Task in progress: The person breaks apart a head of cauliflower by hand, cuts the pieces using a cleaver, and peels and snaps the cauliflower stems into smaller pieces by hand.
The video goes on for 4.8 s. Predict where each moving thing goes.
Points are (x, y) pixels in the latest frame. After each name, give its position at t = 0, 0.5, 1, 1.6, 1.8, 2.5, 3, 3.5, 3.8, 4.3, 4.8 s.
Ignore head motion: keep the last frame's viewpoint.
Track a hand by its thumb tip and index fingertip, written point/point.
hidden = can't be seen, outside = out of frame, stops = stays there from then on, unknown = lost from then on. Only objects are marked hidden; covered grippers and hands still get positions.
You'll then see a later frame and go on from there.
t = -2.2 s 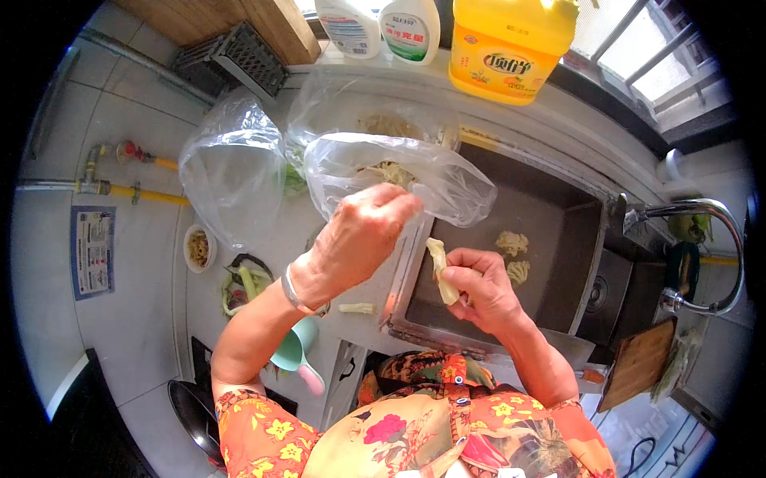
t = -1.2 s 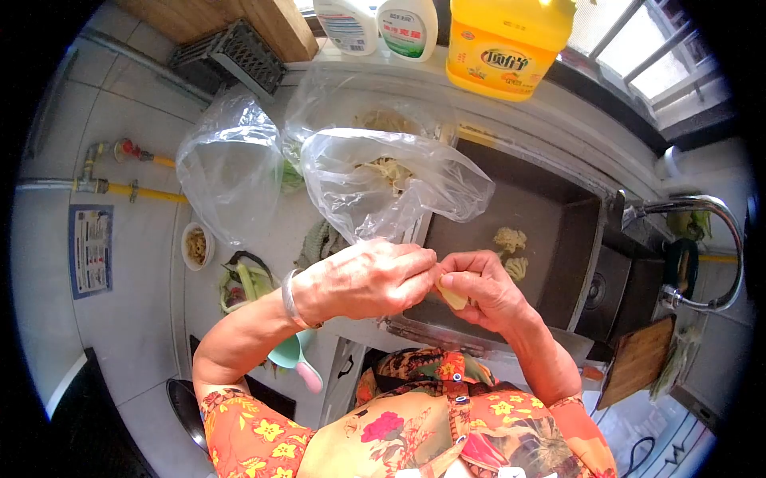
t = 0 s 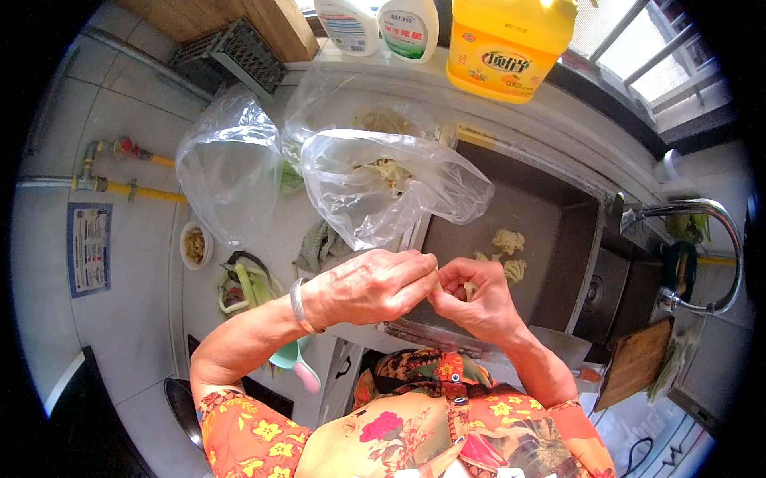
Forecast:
pale cauliflower stem piece: (438, 284) (442, 266) (453, 274) (460, 262) (457, 261) (449, 263) (439, 242) (437, 250) (433, 260) (421, 285) (430, 290)
left hand: (410, 293)/(429, 273) (420, 284)/(440, 264) (418, 255)/(422, 250) (378, 186)/(384, 173) (423, 233)/(434, 217) (398, 211)/(403, 199) (420, 218)/(417, 206) (422, 242)/(435, 232) (418, 258)/(436, 243) (403, 285)/(421, 269) (404, 291)/(425, 274)
right hand: (434, 293)/(440, 292) (441, 287)/(446, 286) (450, 291)/(454, 290) (463, 268)/(456, 273) (461, 264)/(452, 268) (450, 273)/(448, 275) (435, 265)/(443, 257) (437, 267)/(439, 243) (444, 273)/(442, 247) (453, 300)/(443, 267) (459, 302)/(451, 271)

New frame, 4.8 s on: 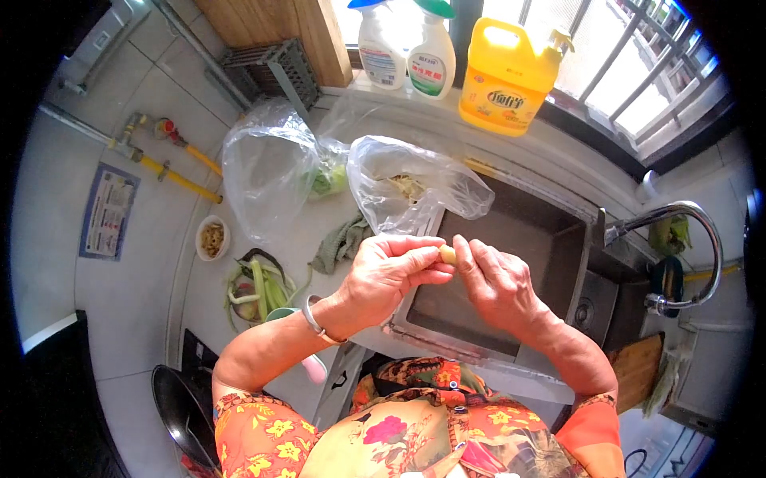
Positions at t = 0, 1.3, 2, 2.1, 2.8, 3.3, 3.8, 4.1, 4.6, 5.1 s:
pale cauliflower stem piece: (448, 255) (453, 238) (499, 271) (506, 276) (535, 286) (508, 293) (493, 299) (484, 305) (483, 310) (476, 302)
left hand: (429, 250)/(444, 241) (442, 234)/(451, 231) (426, 202)/(427, 197) (408, 187)/(410, 181) (445, 212)/(461, 209) (485, 304)/(491, 299) (482, 303)/(485, 299) (477, 313)/(487, 317) (473, 314)/(484, 328) (467, 299)/(474, 318)
right hand: (469, 271)/(464, 239) (470, 254)/(466, 230) (498, 268)/(490, 266) (506, 273)/(500, 271) (532, 272)/(526, 258) (519, 281)/(511, 269) (500, 283)/(491, 287) (494, 283)/(488, 293) (485, 288)/(480, 304) (479, 309)/(474, 296)

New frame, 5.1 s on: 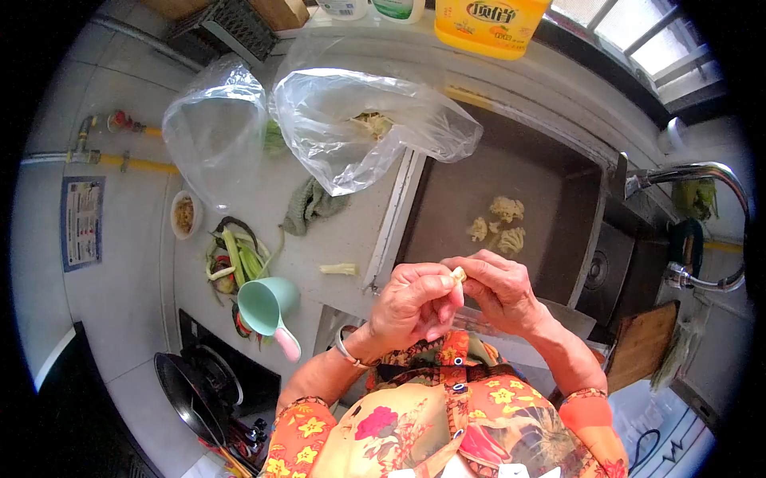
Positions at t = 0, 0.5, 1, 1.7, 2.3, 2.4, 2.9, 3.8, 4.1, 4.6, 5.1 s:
pale cauliflower stem piece: (458, 276) (470, 271) (471, 253) (460, 258) (469, 255) (466, 251) (476, 241) (465, 264) (463, 257) (463, 242) (469, 245)
left hand: (444, 275)/(453, 300) (464, 288)/(463, 307) (453, 271)/(435, 291) (457, 256)/(448, 272) (457, 250)/(463, 268) (458, 250)/(459, 265) (450, 269)/(456, 278) (462, 259)/(452, 271) (462, 260)/(452, 265) (456, 239)/(454, 256) (439, 237)/(435, 247)
right hand: (463, 284)/(457, 266) (474, 262)/(456, 270) (477, 255)/(460, 243) (466, 271)/(458, 252) (480, 251)/(467, 251) (474, 256)/(467, 254) (489, 236)/(474, 248) (473, 255)/(468, 273) (468, 258)/(467, 271) (469, 252)/(463, 253) (478, 253)/(469, 253)

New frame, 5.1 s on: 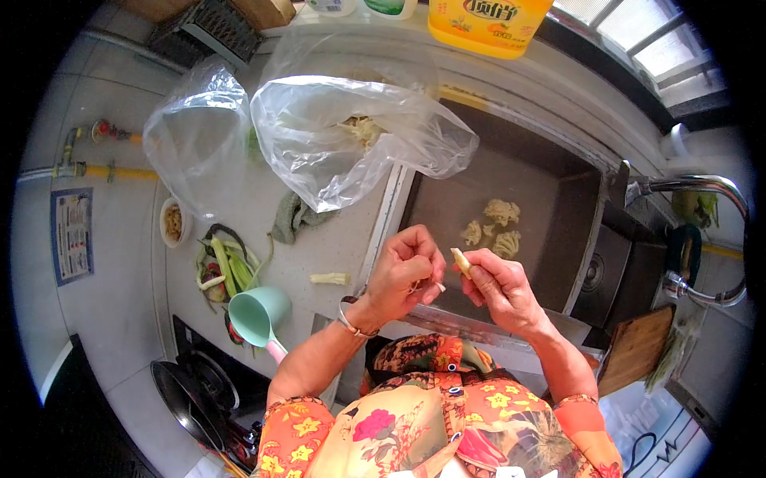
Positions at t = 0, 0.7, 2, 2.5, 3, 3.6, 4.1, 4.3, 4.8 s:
pale cauliflower stem piece: (462, 263) (457, 260) (498, 260) (477, 254) (463, 266) (468, 275) (468, 247) stops
left hand: (431, 256)/(426, 266) (440, 255)/(441, 278) (344, 129)/(354, 115) (440, 249)/(454, 233) (431, 288)/(446, 277) (396, 208)/(397, 203) (359, 149)/(371, 129) (438, 239)/(447, 228) (446, 279)/(458, 267)
right hand: (472, 271)/(461, 270) (478, 279)/(466, 262) (510, 242)/(494, 253) (494, 233)/(480, 245) (466, 245)/(467, 261) (476, 255)/(460, 271) (486, 229)/(464, 238) (484, 228)/(462, 231) (476, 237)/(461, 240)

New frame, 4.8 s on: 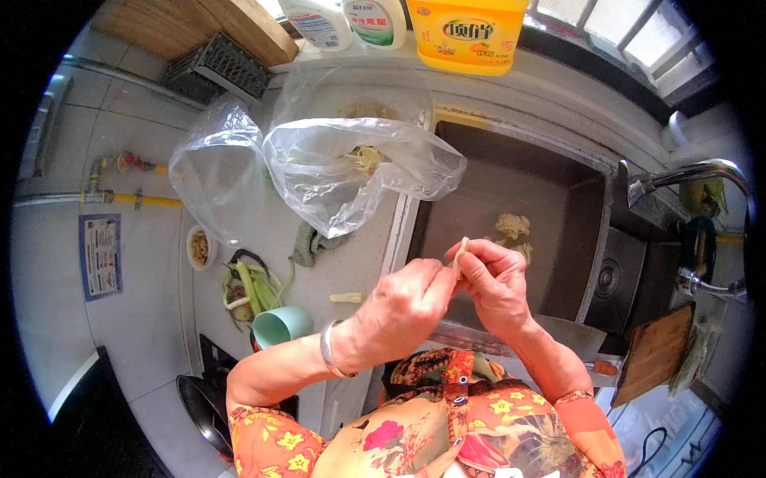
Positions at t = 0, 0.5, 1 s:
left hand: (440, 292)/(450, 280) (437, 276)/(437, 269) (333, 178)/(337, 170)
right hand: (465, 252)/(452, 255) (457, 251)/(444, 255) (474, 237)/(455, 237)

